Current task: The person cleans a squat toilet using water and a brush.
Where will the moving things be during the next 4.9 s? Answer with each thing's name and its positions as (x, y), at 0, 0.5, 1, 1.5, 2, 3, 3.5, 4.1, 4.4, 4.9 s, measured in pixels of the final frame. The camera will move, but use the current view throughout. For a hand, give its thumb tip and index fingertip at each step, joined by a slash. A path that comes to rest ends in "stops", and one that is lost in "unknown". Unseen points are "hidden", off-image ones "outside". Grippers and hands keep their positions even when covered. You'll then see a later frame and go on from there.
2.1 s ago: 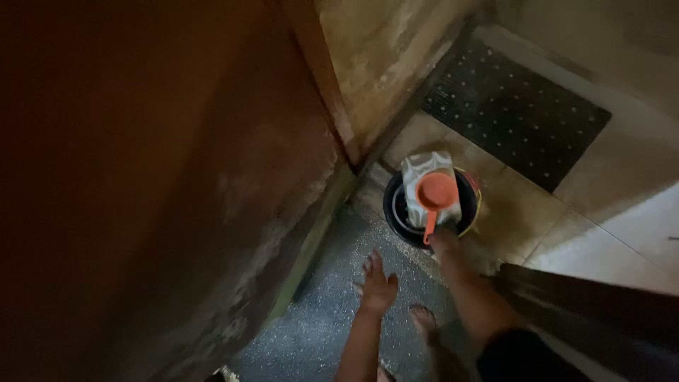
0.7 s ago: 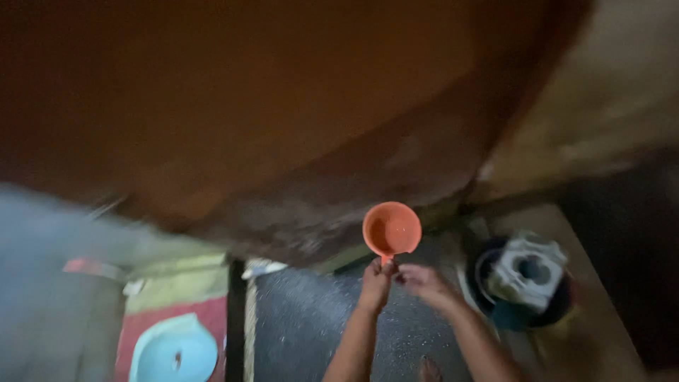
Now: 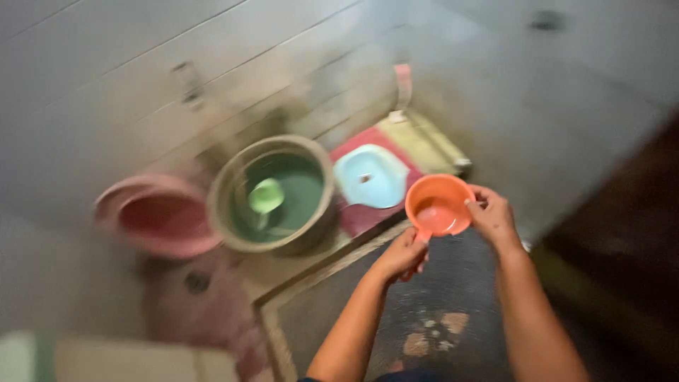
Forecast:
orange plastic water dipper: (439, 206) (267, 211) (158, 255) outside outside outside outside outside outside outside
left hand: (426, 242)/(426, 239) (268, 241)/(272, 244) (173, 285)/(177, 276) outside outside outside outside outside outside outside
right hand: (468, 201)/(467, 190) (286, 197)/(281, 189) (170, 226)/(164, 224) outside outside outside outside outside outside outside

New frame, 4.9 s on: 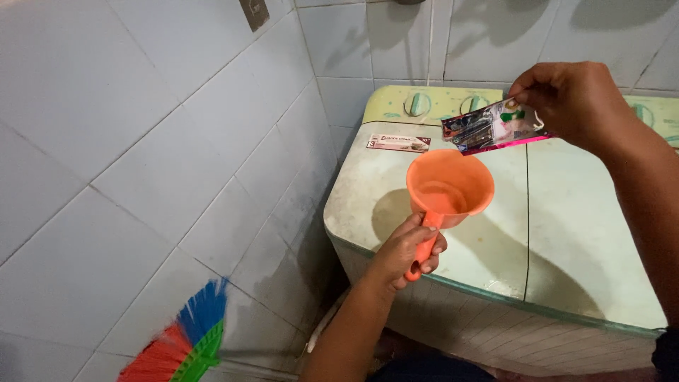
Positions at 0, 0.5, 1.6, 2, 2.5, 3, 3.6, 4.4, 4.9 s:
orange plastic water dipper: (450, 186) (450, 186) (450, 196) (448, 197) (448, 197) (450, 197) (433, 188) (402, 177) (382, 177)
colorful detergent sachet: (494, 126) (493, 119) (467, 129) (466, 127) (474, 123) (483, 127) (487, 155) (481, 162) (510, 85)
left hand: (432, 229)/(442, 216) (433, 230)/(443, 214) (429, 245)/(440, 226) (428, 243)/(438, 227) (428, 243)/(438, 227) (430, 245)/(440, 226) (421, 234)/(429, 218) (392, 226)/(402, 208) (382, 224)/(387, 206)
right hand: (521, 96)/(516, 94) (523, 82)/(516, 85) (502, 98)/(488, 96) (497, 90)/(489, 93) (509, 85)/(501, 90) (516, 87)/(512, 94) (511, 157)/(512, 154) (508, 165)/(510, 163) (515, 98)/(526, 97)

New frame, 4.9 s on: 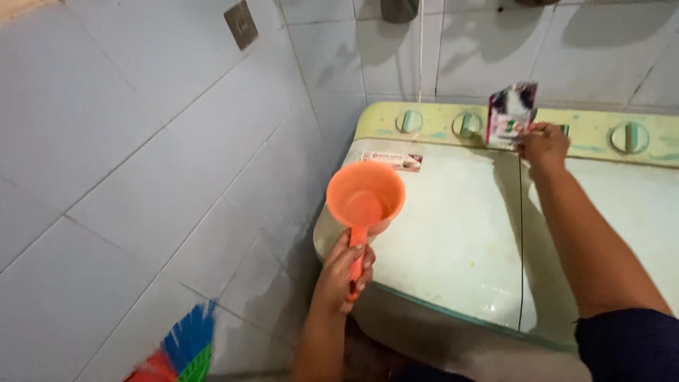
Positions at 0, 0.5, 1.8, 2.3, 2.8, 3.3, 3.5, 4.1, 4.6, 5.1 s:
orange plastic water dipper: (365, 196) (366, 200) (380, 198) (391, 202) (539, 280) outside outside outside outside outside
colorful detergent sachet: (510, 116) (505, 117) (504, 119) (497, 143) stops
left hand: (359, 244)/(368, 226) (365, 245)/(372, 231) (374, 240)/(380, 224) (383, 244)/(391, 230) (484, 308)/(502, 299) outside outside outside outside outside
right hand: (518, 127)/(529, 128) (512, 132)/(519, 131) (505, 139)/(516, 136) (520, 154)/(530, 140) (634, 257)/(651, 245) outside outside outside outside unknown

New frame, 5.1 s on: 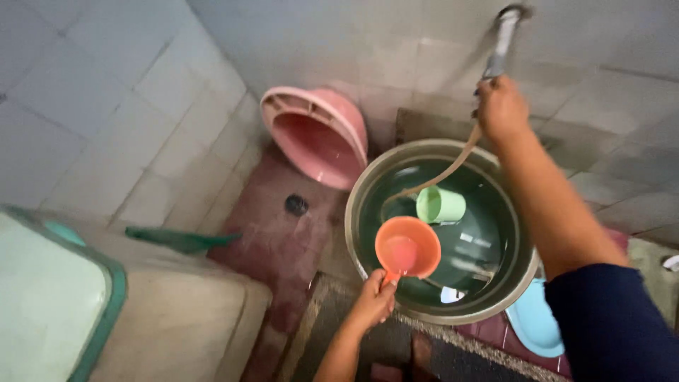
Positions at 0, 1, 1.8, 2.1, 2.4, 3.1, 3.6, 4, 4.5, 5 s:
orange plastic water dipper: (407, 248) (376, 244) (378, 265) (372, 267) (352, 273) (330, 311) (323, 330) (331, 325) (343, 302) (345, 289)
light green plastic water dipper: (440, 206) (440, 206) (433, 238) (453, 262) (447, 254) (363, 253) (345, 256) (354, 250) (408, 211) (435, 245)
left hand: (394, 281)/(395, 279) (368, 273)/(372, 275) (373, 291)/(377, 292) (368, 295)/(373, 295) (353, 304)/(350, 301) (340, 345)/(342, 344) (335, 366)/(340, 368) (343, 361)/(346, 362) (354, 336)/(356, 341) (355, 328)/(355, 333)
right hand: (483, 97)/(483, 85) (464, 178)/(472, 171) (438, 240)/(449, 238) (453, 276)/(474, 269) (444, 273)/(454, 255) (368, 289)/(370, 259) (354, 296)/(367, 259) (361, 296)/(369, 258) (402, 249)/(399, 238) (432, 259)/(431, 252)

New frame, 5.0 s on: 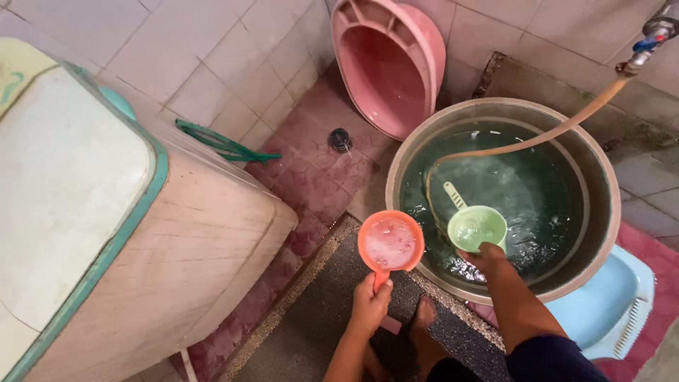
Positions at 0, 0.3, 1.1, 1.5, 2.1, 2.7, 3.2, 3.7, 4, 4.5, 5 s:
orange plastic water dipper: (390, 242) (419, 247) outside outside outside outside outside outside outside outside outside
light green plastic water dipper: (477, 230) (490, 252) stops
left hand: (391, 281)/(389, 286) (411, 289)/(408, 293) outside outside outside outside outside outside outside outside outside
right hand: (475, 242)/(475, 235) (500, 235)/(517, 225) outside outside outside outside outside outside outside outside outside

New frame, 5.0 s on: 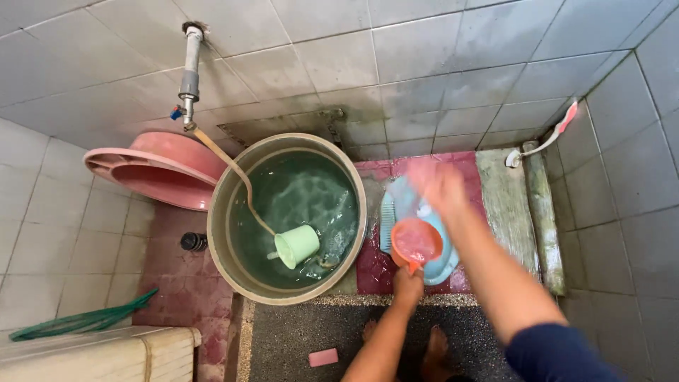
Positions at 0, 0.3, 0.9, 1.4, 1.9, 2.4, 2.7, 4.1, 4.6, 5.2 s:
orange plastic water dipper: (416, 243) (415, 233) (412, 238) (428, 252) (451, 236) (509, 248) (550, 159) (582, 333) (616, 288) (547, 334)
left hand: (421, 266)/(419, 268) (420, 258)/(415, 257) (420, 260)/(415, 260) (433, 279)/(428, 275) (449, 264)/(446, 263) (449, 274)/(451, 280) (447, 292)/(449, 294) (419, 318)/(422, 311) (417, 323)/(420, 316) (419, 329)/(421, 322)
right hand: (440, 166)/(432, 166) (429, 188)/(421, 193) (403, 128)/(398, 130) (426, 239)/(420, 234) (476, 224)/(479, 219) (509, 239)/(491, 232) (542, 178)/(537, 174) (571, 336)/(569, 332) (596, 299)/(593, 294) (534, 333)/(537, 330)

